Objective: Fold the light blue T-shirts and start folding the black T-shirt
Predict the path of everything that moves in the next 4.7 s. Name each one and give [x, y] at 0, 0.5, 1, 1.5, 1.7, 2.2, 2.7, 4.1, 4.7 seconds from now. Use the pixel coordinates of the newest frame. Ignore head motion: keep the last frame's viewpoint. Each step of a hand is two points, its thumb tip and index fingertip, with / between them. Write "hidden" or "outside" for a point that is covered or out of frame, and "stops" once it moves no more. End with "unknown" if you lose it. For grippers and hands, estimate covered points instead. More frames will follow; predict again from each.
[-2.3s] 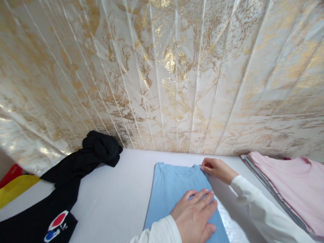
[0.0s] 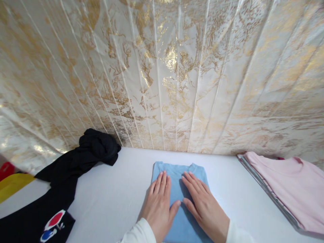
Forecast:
left hand: [179, 201]/[171, 178] [172, 194]/[168, 174] [157, 169]/[159, 161] [158, 163]/[158, 163] [160, 162]/[159, 163] [158, 172]/[158, 160] [157, 174]/[158, 161] [155, 174]/[159, 159] [167, 202]/[167, 182]
right hand: [184, 198]/[180, 178] [182, 205]/[181, 181] unknown

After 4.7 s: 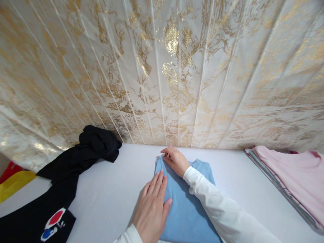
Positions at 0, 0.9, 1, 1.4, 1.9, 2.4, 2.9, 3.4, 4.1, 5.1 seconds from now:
light blue T-shirt: [182, 197] [180, 196] [180, 196] [182, 196] [182, 195] [184, 196] [182, 195] [185, 220] [191, 225] outside
left hand: [170, 198]/[169, 178] [163, 177]/[159, 161] [160, 172]/[159, 159] [159, 158]/[159, 159] [164, 167]/[165, 156] [175, 182]/[169, 164] [171, 203]/[168, 180] [167, 229]/[165, 199] [159, 233]/[156, 229] outside/[296, 168]
right hand: [166, 158]/[161, 154] [187, 193]/[178, 176] [191, 202]/[183, 179] [184, 216]/[181, 184] [189, 207]/[186, 178] [192, 184]/[198, 164] [186, 219]/[187, 185] outside/[193, 205] [224, 214]/[226, 215] outside

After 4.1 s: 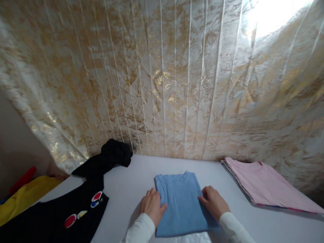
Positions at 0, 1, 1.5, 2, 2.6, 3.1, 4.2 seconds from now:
light blue T-shirt: [181, 201] [248, 174] [258, 172] [257, 173] [251, 167] [248, 167] [242, 165]
left hand: [162, 204]/[160, 202] [231, 178]/[225, 161] [253, 183]/[245, 173] [249, 185]/[242, 172] [272, 212]/[258, 187] [270, 211]/[258, 187] [267, 217]/[256, 190]
right hand: [201, 196]/[202, 197] [258, 170]/[249, 163] [278, 175]/[271, 173] [282, 178]/[277, 175] [237, 171]/[230, 163] [234, 165]/[226, 159] [228, 158]/[225, 156]

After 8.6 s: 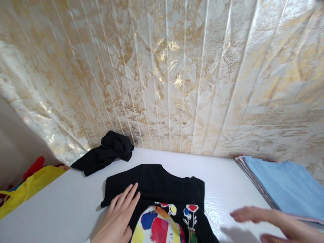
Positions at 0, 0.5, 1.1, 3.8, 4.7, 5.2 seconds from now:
black T-shirt with colorful elephant print: [162, 213] [161, 208] [167, 203] [178, 217] [179, 200] [178, 200]
left hand: [123, 226]/[141, 194] [143, 187]/[146, 175] [149, 179]/[149, 167] [118, 232]/[124, 218] [161, 173]/[159, 162] [157, 176]/[155, 164]
right hand: [250, 231]/[240, 221] [200, 180]/[200, 182] [198, 161]/[199, 167] [243, 213]/[234, 196] [220, 164]/[220, 164] [239, 181]/[235, 176]

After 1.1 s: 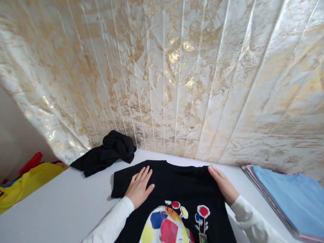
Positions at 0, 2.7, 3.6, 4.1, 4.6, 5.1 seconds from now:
black T-shirt with colorful elephant print: [172, 213] [186, 230] [184, 209] [183, 209] [185, 208] [185, 204]
left hand: [153, 184]/[152, 171] outside/[126, 228] [165, 178]/[163, 165] [160, 181]/[159, 168] [160, 185]/[158, 167] [148, 167]/[150, 160]
right hand: [208, 168]/[207, 174] [256, 230]/[245, 209] [227, 172]/[228, 172] [248, 192]/[244, 186] [255, 187]/[253, 187] [219, 185]/[216, 171]

